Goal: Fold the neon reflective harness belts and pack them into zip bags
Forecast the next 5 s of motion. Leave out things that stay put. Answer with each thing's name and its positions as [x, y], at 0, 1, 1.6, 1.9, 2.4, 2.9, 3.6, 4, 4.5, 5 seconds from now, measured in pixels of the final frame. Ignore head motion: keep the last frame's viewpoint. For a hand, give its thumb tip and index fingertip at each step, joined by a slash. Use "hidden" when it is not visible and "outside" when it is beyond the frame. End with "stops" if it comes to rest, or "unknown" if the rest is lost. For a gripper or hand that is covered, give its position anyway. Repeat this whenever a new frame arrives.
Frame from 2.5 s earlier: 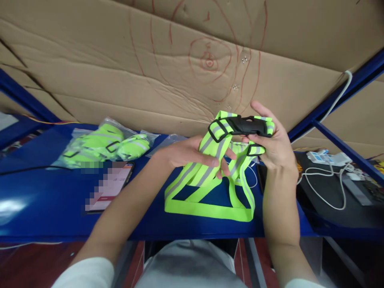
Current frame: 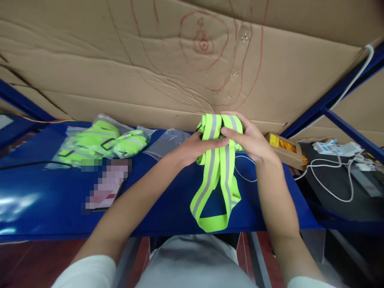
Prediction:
neon reflective harness belt: [218, 152] [227, 152] [222, 142] [220, 139] [224, 134] [221, 145] [225, 141] [193, 100] [192, 108] [186, 104]
left hand: [230, 142]/[230, 132] [227, 135]/[238, 139] [226, 136]/[228, 123] [230, 141]/[231, 132] [228, 143]/[234, 136] [225, 124]/[232, 155] [229, 130]/[243, 144] [204, 100]/[214, 100] [198, 99]/[213, 103] [194, 97]/[206, 110]
right hand: [220, 132]/[220, 114] [236, 163]/[232, 144] [232, 118]/[238, 104] [225, 130]/[233, 103] [219, 136]/[216, 118] [224, 147]/[216, 128] [238, 139]/[232, 111] [221, 134]/[218, 132] [204, 137]/[213, 139] [202, 150]/[209, 152]

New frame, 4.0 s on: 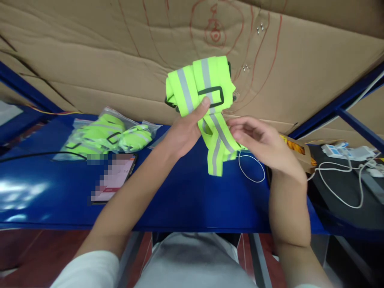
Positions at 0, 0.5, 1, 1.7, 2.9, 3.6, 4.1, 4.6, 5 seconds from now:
neon reflective harness belt: [204, 94] [201, 104] [195, 99] [231, 134] [237, 137] [210, 129] [223, 132] [215, 119] [207, 120]
left hand: [216, 95]/[226, 95] [209, 94]/[223, 99] [204, 91]/[215, 106] [241, 152]/[244, 149] [241, 153]/[244, 146] [223, 122]/[224, 118] [220, 144]/[225, 123] [225, 132]/[227, 117] [221, 116]/[219, 112]
right hand: [232, 133]/[228, 130] [212, 135]/[221, 137] [210, 148]/[215, 150] [234, 130]/[234, 112] [236, 134]/[234, 122] [220, 141]/[206, 118] [218, 141]/[219, 118] [222, 130]/[217, 112] [219, 134]/[212, 112]

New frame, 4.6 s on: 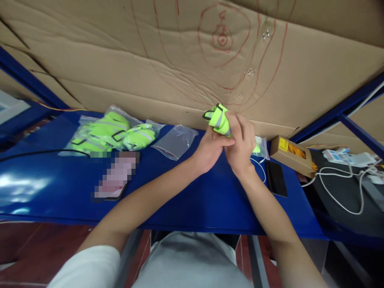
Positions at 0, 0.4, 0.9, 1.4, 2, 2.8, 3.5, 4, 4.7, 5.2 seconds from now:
neon reflective harness belt: [220, 120] [211, 121] [225, 128] [233, 160] [244, 156] [235, 161] [232, 165] [227, 170] [228, 180] [226, 184]
clear zip bag: [175, 142] [175, 142] [175, 142] [179, 140] [208, 156] [200, 160] [197, 163] [191, 163] [196, 173] [194, 185]
left hand: [229, 133]/[231, 118] [225, 117]/[223, 113] [232, 126]/[230, 120] [167, 150]/[169, 149] [209, 179]/[226, 150] [129, 176]/[127, 165] [215, 183]/[220, 149] [214, 183]/[220, 148] [222, 195]/[229, 157] [220, 193]/[226, 157]
right hand: [225, 131]/[221, 113] [223, 135]/[217, 113] [226, 136]/[224, 119] [235, 159]/[232, 151] [243, 154]/[242, 150] [235, 157]/[235, 151] [230, 162]/[232, 154] [226, 167]/[228, 158] [223, 175]/[221, 168] [222, 183]/[218, 172]

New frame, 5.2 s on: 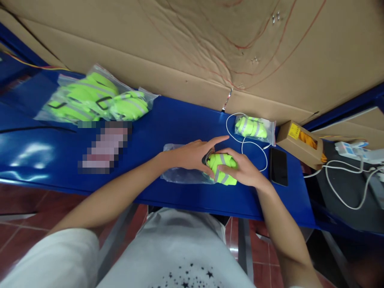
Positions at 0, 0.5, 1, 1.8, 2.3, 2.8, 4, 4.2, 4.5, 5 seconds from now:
neon reflective harness belt: [223, 168] [223, 165] [222, 170] [220, 168] [219, 172] [216, 172] [198, 167] [197, 165] [198, 164] [199, 168]
clear zip bag: [188, 166] [188, 180] [193, 182] [202, 178] [205, 181] [206, 177] [198, 161] [198, 159] [199, 158] [200, 163]
left hand: [215, 177]/[227, 139] [218, 182]/[228, 137] [220, 185]/[226, 153] [229, 181]/[234, 145] [229, 180]/[229, 139] [232, 176]/[229, 138] [210, 143]/[210, 145] [207, 137]/[210, 142] [201, 130]/[207, 136] [206, 135]/[208, 140]
right hand: [219, 167]/[215, 155] [219, 165]/[219, 155] [222, 158]/[223, 160] [226, 150]/[230, 155] [222, 154]/[225, 157] [226, 157]/[219, 153] [223, 151]/[223, 155] [226, 150]/[226, 153] [228, 150]/[229, 153] [224, 151]/[226, 155]

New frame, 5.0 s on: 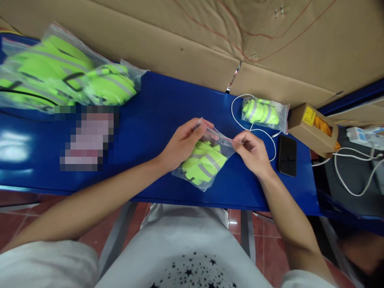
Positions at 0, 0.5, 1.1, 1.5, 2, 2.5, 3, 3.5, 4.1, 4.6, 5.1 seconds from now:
neon reflective harness belt: [203, 162] [206, 171] [209, 179] [209, 182] [210, 180] [220, 162] [222, 163] [220, 160] [151, 90] [83, 44] [68, 42]
clear zip bag: [204, 157] [206, 165] [210, 174] [210, 177] [212, 177] [225, 159] [225, 159] [225, 156] [154, 82] [86, 43] [72, 42]
left hand: [211, 124]/[213, 129] [217, 133]/[219, 136] [222, 149]/[225, 136] [222, 153]/[227, 139] [229, 170]/[231, 146] [227, 173]/[223, 146] [225, 173]/[222, 145] [225, 168]/[220, 140] [160, 89]/[137, 66] [85, 27]/[53, 10] [158, 88]/[161, 67]
right hand: [231, 142]/[234, 146] [228, 147]/[230, 150] [224, 150]/[226, 154] [221, 152]/[222, 154] [228, 148]/[226, 149] [248, 135]/[244, 137] [247, 135]/[243, 138] [256, 135]/[247, 131] [238, 141]/[234, 135] [227, 143]/[225, 141] [278, 122]/[283, 117]

